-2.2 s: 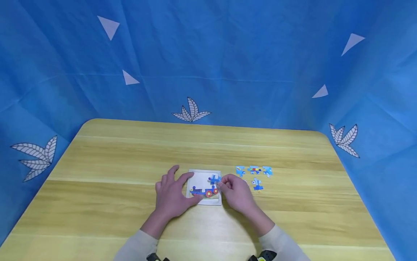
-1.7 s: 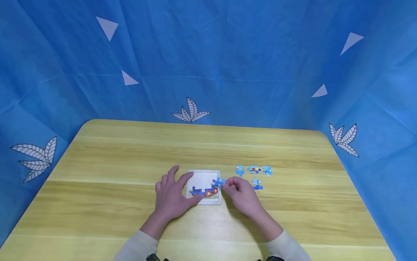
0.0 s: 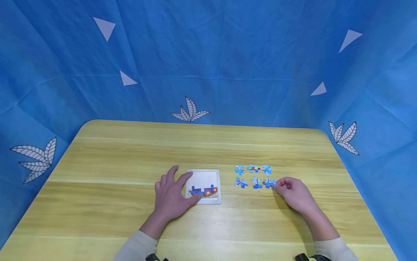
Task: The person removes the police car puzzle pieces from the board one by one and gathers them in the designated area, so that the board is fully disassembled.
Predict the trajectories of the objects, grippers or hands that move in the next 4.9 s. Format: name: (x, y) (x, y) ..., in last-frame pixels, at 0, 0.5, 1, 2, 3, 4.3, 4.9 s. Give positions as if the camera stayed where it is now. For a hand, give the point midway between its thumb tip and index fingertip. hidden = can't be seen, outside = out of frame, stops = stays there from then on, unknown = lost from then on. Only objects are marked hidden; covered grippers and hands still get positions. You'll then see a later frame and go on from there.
right hand: (275, 186) (276, 184) (261, 183) (218, 188) (199, 188) (197, 192) (197, 191)

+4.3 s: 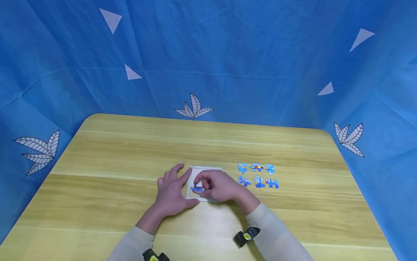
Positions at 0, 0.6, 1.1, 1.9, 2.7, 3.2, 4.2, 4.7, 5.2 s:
corner puzzle piece with blue bumper: (196, 190) (196, 190) (196, 190) (198, 189) (195, 191) (193, 191) (183, 205) stops
left hand: (197, 183) (197, 183) (197, 183) (197, 183) (197, 183) (197, 182) (194, 178) (192, 172) (193, 174)
right hand: (200, 189) (199, 189) (200, 189) (201, 188) (199, 188) (198, 189) (201, 188) (200, 189) (189, 202)

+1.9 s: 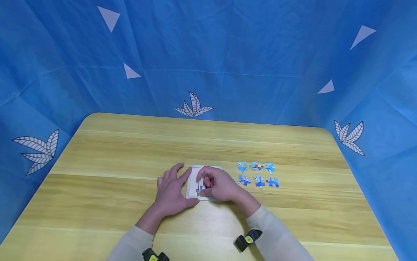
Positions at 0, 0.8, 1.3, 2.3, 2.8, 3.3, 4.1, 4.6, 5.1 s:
corner puzzle piece with blue bumper: (197, 188) (194, 190) (193, 190) (183, 205) (183, 205) (183, 204) (184, 210) (203, 215) (231, 206)
left hand: (197, 182) (197, 182) (197, 182) (194, 177) (192, 172) stops
right hand: (201, 187) (199, 188) (198, 189) (200, 187) (200, 188) (189, 202) (189, 206) (208, 216) (235, 209)

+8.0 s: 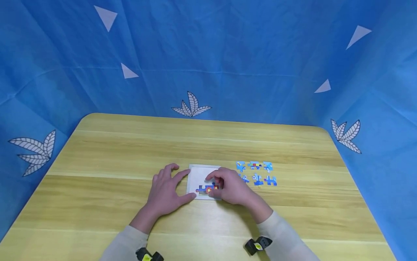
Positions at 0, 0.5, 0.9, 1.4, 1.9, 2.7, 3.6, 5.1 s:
edge puzzle piece with orange wheel: (205, 191) (205, 190) (204, 191) (205, 190) (205, 191) (205, 191) (205, 191) (250, 196)
right hand: (209, 186) (209, 188) (211, 189) (211, 188) (210, 190) (211, 190) (211, 191) (256, 196)

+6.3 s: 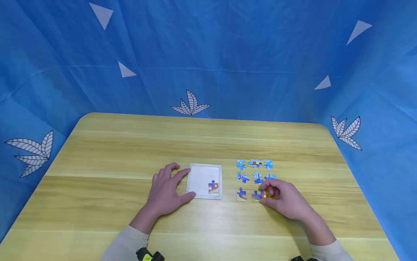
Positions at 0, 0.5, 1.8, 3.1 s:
right hand: (260, 195) (230, 187) (214, 187) unknown

